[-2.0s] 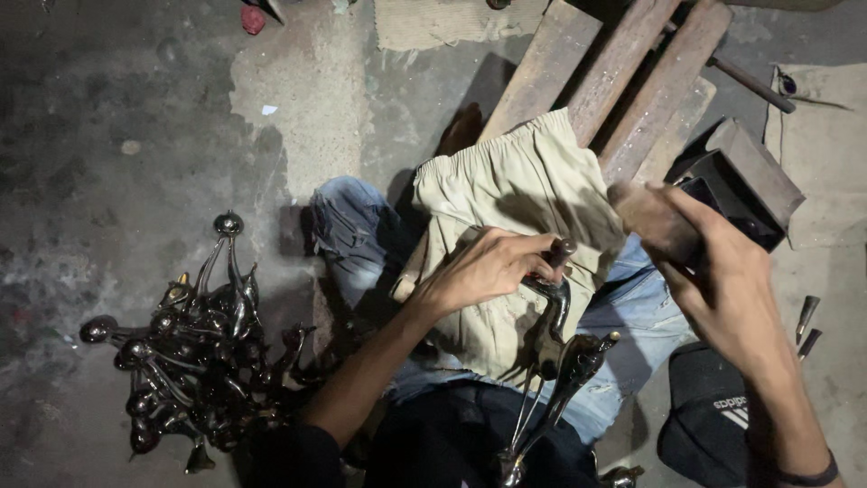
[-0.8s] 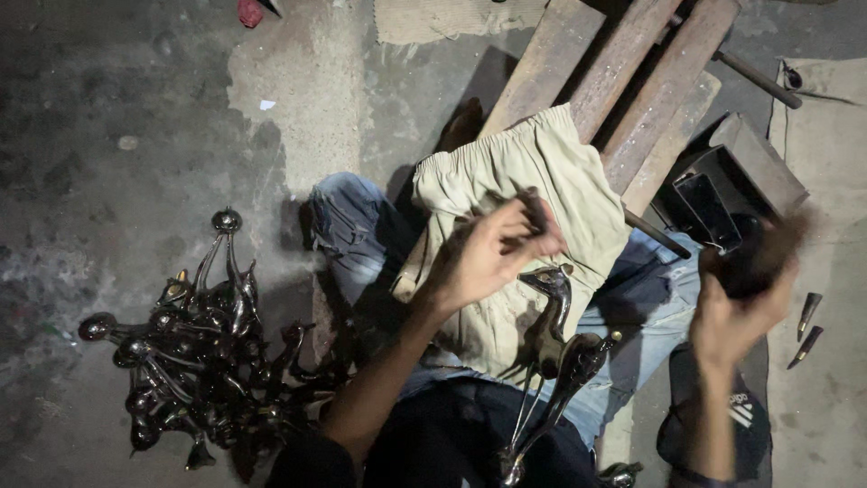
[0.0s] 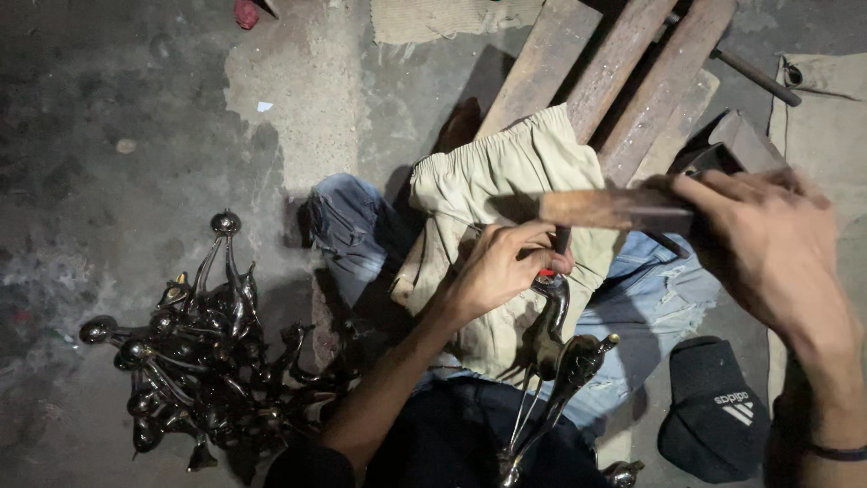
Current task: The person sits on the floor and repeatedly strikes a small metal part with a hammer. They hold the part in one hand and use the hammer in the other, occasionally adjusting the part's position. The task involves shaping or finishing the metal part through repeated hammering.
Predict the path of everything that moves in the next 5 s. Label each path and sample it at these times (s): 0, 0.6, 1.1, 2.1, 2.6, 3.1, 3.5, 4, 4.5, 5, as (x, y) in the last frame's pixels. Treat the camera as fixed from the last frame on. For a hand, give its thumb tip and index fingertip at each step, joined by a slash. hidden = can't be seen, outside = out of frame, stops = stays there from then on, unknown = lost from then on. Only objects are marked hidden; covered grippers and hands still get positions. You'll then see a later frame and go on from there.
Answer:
wooden mallet block: (637, 210) (683, 158) (688, 151) (645, 176) (666, 164) (661, 162) (732, 119) (717, 127) (682, 185) (708, 141)
small metal chisel: (561, 240) (560, 230) (564, 228) stops
left hand: (556, 251)/(562, 250) (551, 251)/(557, 242) (555, 247)/(560, 240) (555, 246)/(564, 236) (552, 243)/(562, 232) (550, 245)/(560, 237) (551, 240)/(559, 227) stops
right hand: (677, 223)/(675, 180) (691, 218)/(679, 146) (709, 225)/(673, 148) (685, 216)/(664, 151) (703, 226)/(664, 159) (694, 215)/(692, 128) (697, 204)/(697, 144) (694, 211)/(698, 128) (704, 231)/(689, 155) (692, 218)/(686, 153)

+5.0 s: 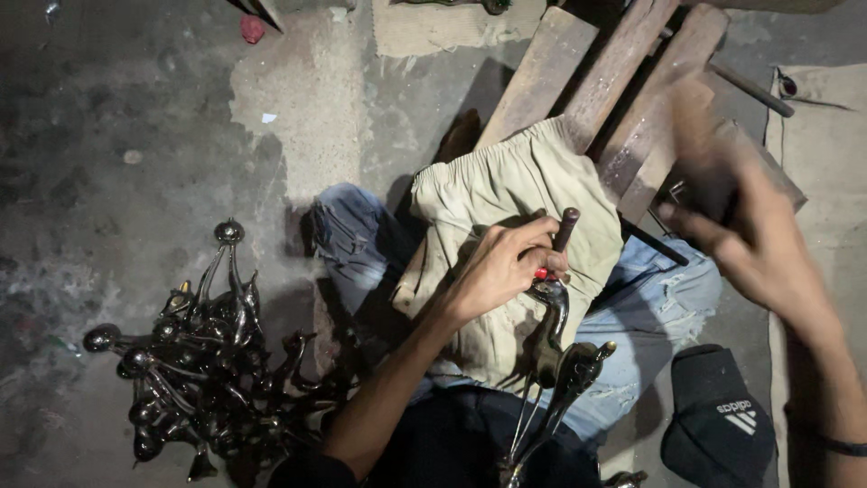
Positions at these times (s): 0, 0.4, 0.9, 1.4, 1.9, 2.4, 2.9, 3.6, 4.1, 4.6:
wooden mallet block: (703, 152) (647, 221) (651, 205) (697, 171) (655, 170) (616, 202) (581, 214) (610, 229) (676, 221) (637, 244)
small metal chisel: (565, 232) (560, 238) (561, 237) (562, 237) (555, 241) (557, 241) (554, 245) (547, 246) (556, 253) (557, 260)
left hand: (549, 249)/(562, 239) (544, 252)/(554, 233) (548, 253)/(555, 242) (548, 255)/(553, 249) (538, 255)/(547, 249) (541, 255)/(553, 249) (538, 254)/(550, 250) (537, 261)/(542, 254) (542, 264)/(557, 248) (534, 268)/(559, 245)
right hand: (689, 227)/(682, 164) (715, 225)/(721, 154) (712, 240)/(691, 167) (701, 220)/(689, 148) (678, 217)/(667, 144) (661, 237)/(641, 177) (652, 243)/(632, 170) (671, 271)/(641, 206) (655, 262)/(683, 216) (665, 300)/(667, 231)

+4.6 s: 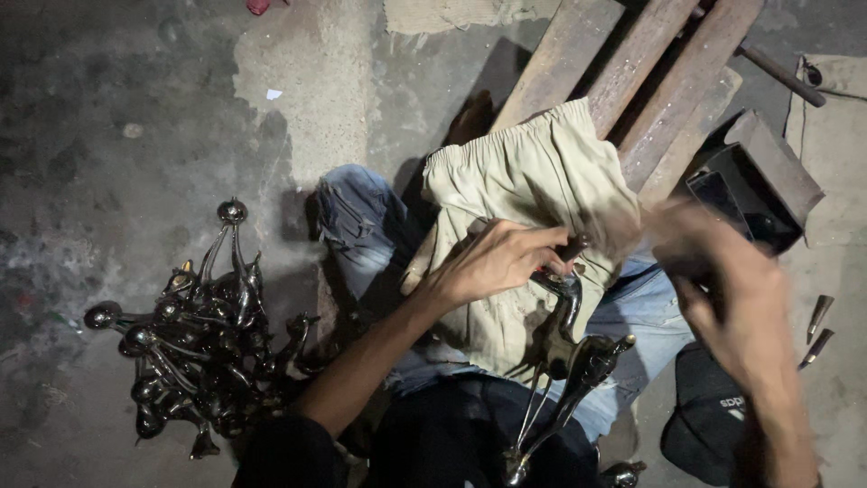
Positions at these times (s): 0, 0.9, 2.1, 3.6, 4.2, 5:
wooden mallet block: (657, 236) (731, 219) (707, 238) (623, 381) (552, 415) (552, 415)
small metal chisel: (573, 249) (579, 250) (581, 264) (495, 265) (479, 330) (546, 282)
dark metal deer figurine: (572, 359) (574, 358) (572, 356) (577, 357) (623, 391) (644, 345)
left hand: (549, 257)/(575, 234) (548, 258)/(576, 244) (551, 260)/(574, 255) (512, 289)/(513, 276) (498, 352)/(496, 328) (569, 306)/(569, 278)
right hand: (683, 294)/(691, 223) (704, 258)/(750, 195) (673, 276)/(678, 205) (643, 363)/(612, 370) (621, 462)/(611, 412) (766, 387)/(683, 361)

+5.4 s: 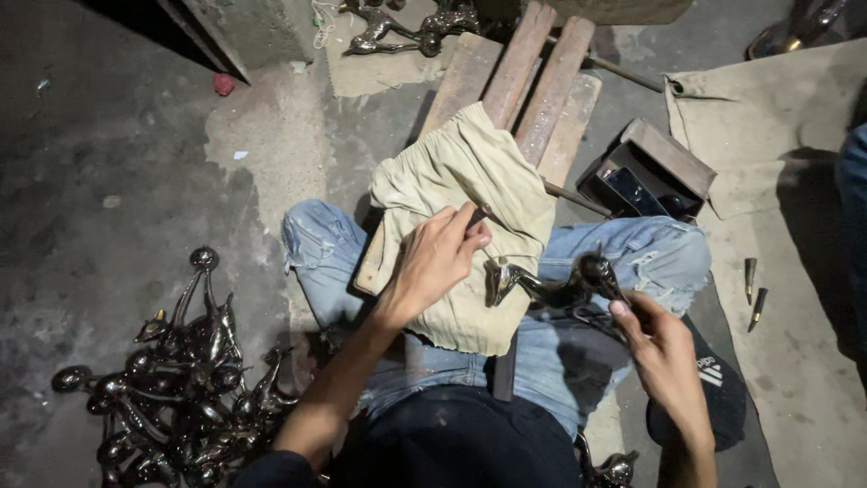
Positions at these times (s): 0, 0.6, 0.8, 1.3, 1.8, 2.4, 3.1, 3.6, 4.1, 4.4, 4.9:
small metal chisel: (477, 217) (445, 255) (437, 299) (403, 251) (413, 249) (369, 233) (397, 194) (412, 212) (426, 238) (416, 234) (415, 237)
dark metal deer figurine: (566, 289) (599, 255) (513, 229) (501, 240) (500, 241) (499, 236) (493, 201) (488, 204) (506, 250) (508, 235) (503, 236)
left hand: (484, 234)/(477, 225) (433, 272)/(438, 264) (423, 322)/(436, 289) (427, 276)/(404, 257) (436, 263)/(417, 256) (400, 238)/(390, 230) (422, 208)/(418, 193) (446, 257)/(423, 209) (457, 282)/(432, 233) (454, 277)/(413, 224) (454, 275)/(425, 231)
right hand: (614, 307)/(614, 298) (666, 273)/(663, 263) (579, 240)/(579, 221) (538, 236)/(535, 215) (537, 247)/(535, 219) (617, 280)/(636, 279) (550, 293)/(559, 282) (490, 257)/(497, 244) (503, 276)/(507, 268) (495, 295)/(492, 285) (552, 303)/(558, 274)

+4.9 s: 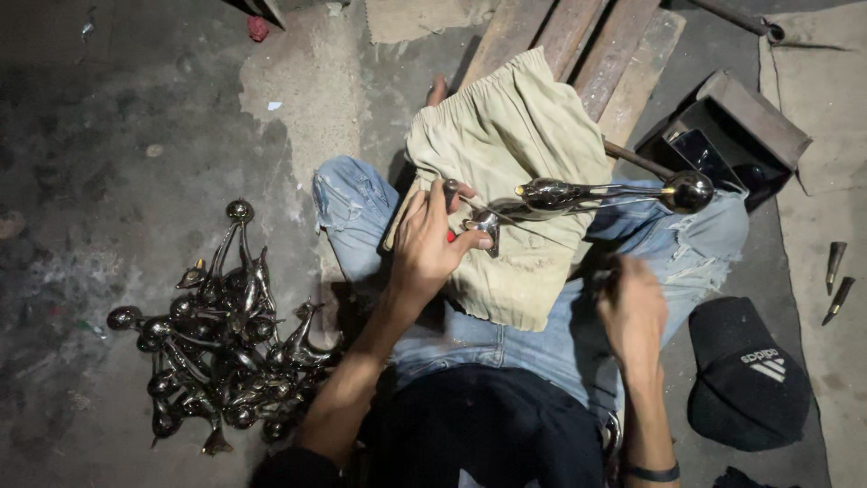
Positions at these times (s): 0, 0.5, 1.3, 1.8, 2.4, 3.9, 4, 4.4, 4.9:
wooden mallet block: hidden hidden hidden hidden hidden (688, 323) (686, 313) (661, 278) (660, 273)
small metal chisel: (450, 197) (436, 197) (455, 193) (455, 179) (441, 216) (462, 217) (462, 215) (491, 220) (492, 232)
left hand: (490, 240)/(461, 191) (480, 219)/(445, 183) (466, 218)/(469, 190) (478, 203)/(466, 177) (469, 228)/(466, 220) (478, 233)/(471, 215) (477, 231)/(472, 216) (492, 229)/(494, 203) (491, 242)/(492, 220)
right hand: (596, 277)/(606, 245) (562, 300)/(555, 264) (531, 297)/(531, 262) (539, 304)/(534, 272) (553, 311)/(551, 281) (687, 284)/(745, 282) (666, 286)/(739, 282) (670, 289)/(691, 243) unknown

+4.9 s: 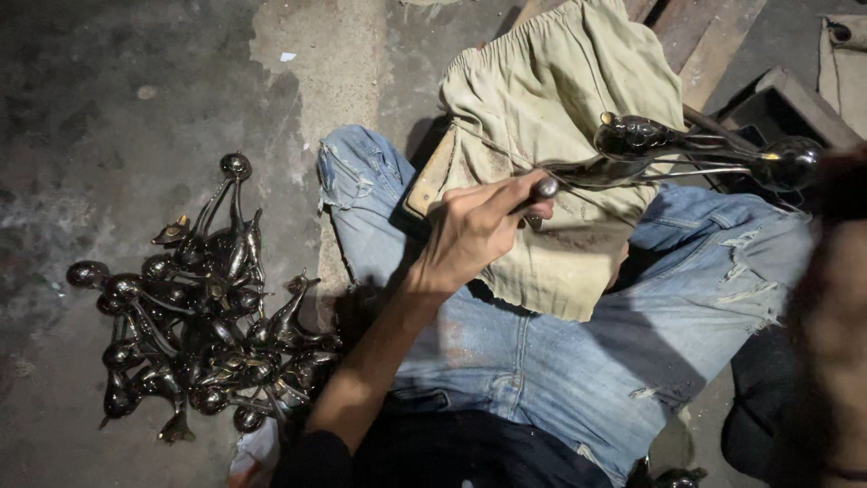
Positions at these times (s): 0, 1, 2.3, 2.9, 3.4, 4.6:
wooden mallet block: (789, 240) (778, 229) (782, 229) (697, 224) (769, 225) (792, 261)
small metal chisel: (540, 191) (563, 120) (609, 177) (596, 189) (602, 188) (601, 200)
left hand: (535, 206)/(544, 172) (559, 151)/(563, 108) (544, 185)/(593, 163) (550, 196)/(584, 178) (554, 194)/(587, 176) (563, 206)/(594, 181)

